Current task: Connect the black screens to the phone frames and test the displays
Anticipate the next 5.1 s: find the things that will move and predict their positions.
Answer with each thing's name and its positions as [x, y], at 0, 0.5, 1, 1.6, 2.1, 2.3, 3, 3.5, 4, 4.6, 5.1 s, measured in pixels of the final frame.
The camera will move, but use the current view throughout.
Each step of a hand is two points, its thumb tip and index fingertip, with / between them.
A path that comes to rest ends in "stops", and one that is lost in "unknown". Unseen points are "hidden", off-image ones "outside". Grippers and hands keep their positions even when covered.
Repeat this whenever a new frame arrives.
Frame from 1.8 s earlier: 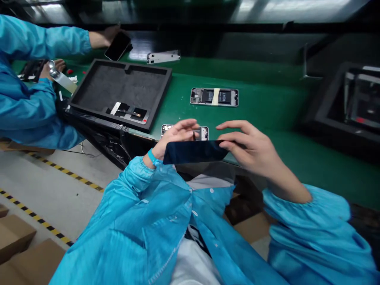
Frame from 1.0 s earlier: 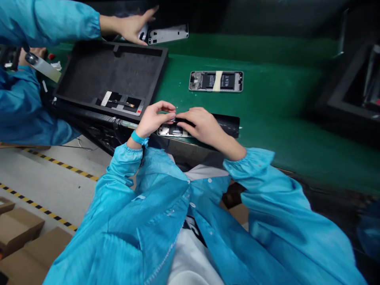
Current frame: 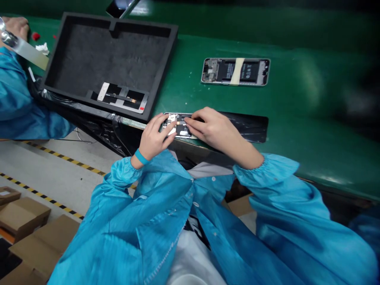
black phone screen: [239, 127] [238, 127] [242, 129] [240, 127] [240, 129] [240, 128] [240, 128] [239, 129] [226, 128] [234, 129] [241, 129]
open phone frame with taped battery: [187, 127] [187, 127] [187, 127] [187, 127] [187, 127] [187, 127] [187, 127] [187, 127] [198, 126] [199, 126] [201, 125]
left hand: [174, 133]/[175, 122] [176, 137]/[177, 124] [172, 136]/[176, 123] [171, 134]/[170, 120] [171, 135]/[170, 118] [171, 134]/[173, 121] [171, 134]/[175, 123] [169, 133]/[175, 122] [180, 136]/[191, 111] [179, 136]/[185, 110] [180, 135]/[187, 112]
right hand: [186, 125]/[183, 122] [188, 129]/[180, 125] [186, 129]/[181, 125] [186, 126]/[180, 123] [186, 127]/[181, 123] [186, 127]/[181, 123] [186, 127]/[182, 124] [185, 127]/[179, 120] [221, 142]/[220, 111] [234, 148]/[232, 120] [259, 152]/[284, 113]

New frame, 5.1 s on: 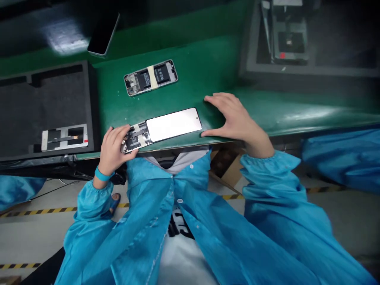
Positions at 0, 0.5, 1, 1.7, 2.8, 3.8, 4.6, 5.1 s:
black phone screen: [174, 125] [174, 125] [174, 125] [174, 125] [174, 125] [168, 128] [165, 127] [161, 128]
left hand: [136, 148]/[131, 127] [137, 149]/[131, 127] [136, 148]/[130, 128] [137, 149]/[130, 128] [135, 142]/[134, 128] [137, 135]/[128, 137] [125, 126]/[125, 134] [123, 126]/[124, 134]

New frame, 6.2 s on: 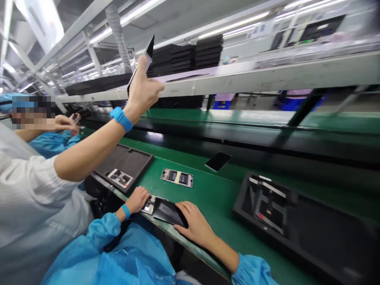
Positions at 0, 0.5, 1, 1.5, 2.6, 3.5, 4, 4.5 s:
open phone frame with taped battery: [153, 206] [153, 207] [155, 208] [151, 206] [153, 206] [147, 200] stops
left hand: [149, 194]/[146, 200] [154, 196]/[150, 199] [156, 197]/[153, 200] [149, 193]/[151, 200] [158, 199]/[152, 203] unknown
right hand: [176, 227]/[174, 207] [178, 222]/[179, 205] [179, 224]/[180, 206] [179, 225]/[180, 207] [176, 220]/[176, 204] [174, 220]/[175, 203] stops

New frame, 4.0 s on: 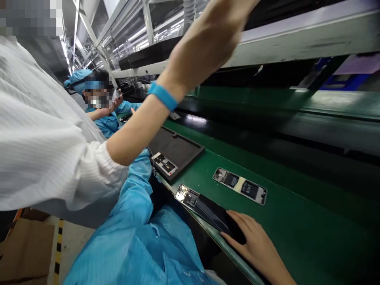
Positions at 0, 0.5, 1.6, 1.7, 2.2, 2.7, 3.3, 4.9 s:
black phone screen: [218, 218] [216, 215] [179, 164] [177, 163] [178, 164] [177, 162] [162, 157] [164, 165]
left hand: [232, 48]/[236, 27] [181, 166]/[178, 163] [168, 160]/[168, 159] [168, 160]/[168, 158] [168, 160]/[167, 158] [167, 160]/[167, 158] [155, 148]/[154, 143] [172, 160]/[171, 163]
right hand: [223, 229]/[226, 212] [221, 229]/[224, 211] [199, 165]/[198, 167] [196, 164]/[196, 166] [195, 168]/[196, 166] [185, 166]/[193, 155] [204, 182]/[202, 179] [214, 189]/[211, 189]

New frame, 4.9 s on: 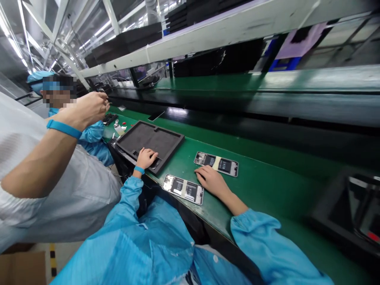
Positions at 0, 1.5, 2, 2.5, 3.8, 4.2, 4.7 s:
black phone screen: hidden hidden outside [201, 204] [208, 197] [213, 199] [214, 200]
left hand: [156, 154]/[156, 157] [152, 150]/[151, 150] [157, 151]/[158, 149] [204, 193]/[207, 186] [168, 189]/[168, 180] [172, 193]/[170, 180] [172, 192]/[173, 184]

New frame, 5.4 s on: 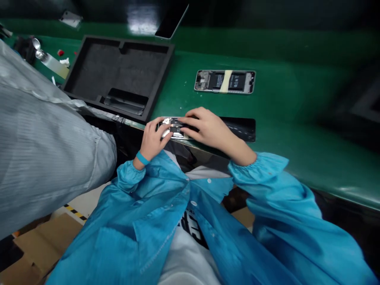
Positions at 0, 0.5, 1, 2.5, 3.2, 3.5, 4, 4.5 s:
black phone screen: [230, 129] [226, 127] [225, 128] [230, 128] [230, 128] [230, 128] [230, 128] [222, 126]
open phone frame with taped battery: [182, 128] [185, 127] [187, 127] [196, 124] [199, 124] [197, 125] [195, 126] [188, 127]
left hand: [172, 133]/[168, 124] [171, 135]/[168, 125] [181, 142]/[181, 117] [177, 138]/[185, 114] [179, 138]/[184, 115] [179, 138]/[181, 117] [177, 138]/[181, 116] [175, 134]/[171, 123]
right hand: [181, 128]/[177, 120] [226, 138]/[227, 110] [226, 145]/[227, 114] [247, 151]/[282, 118] [247, 151]/[278, 121] [246, 150]/[275, 121] [246, 149]/[269, 124] [221, 139]/[224, 109]

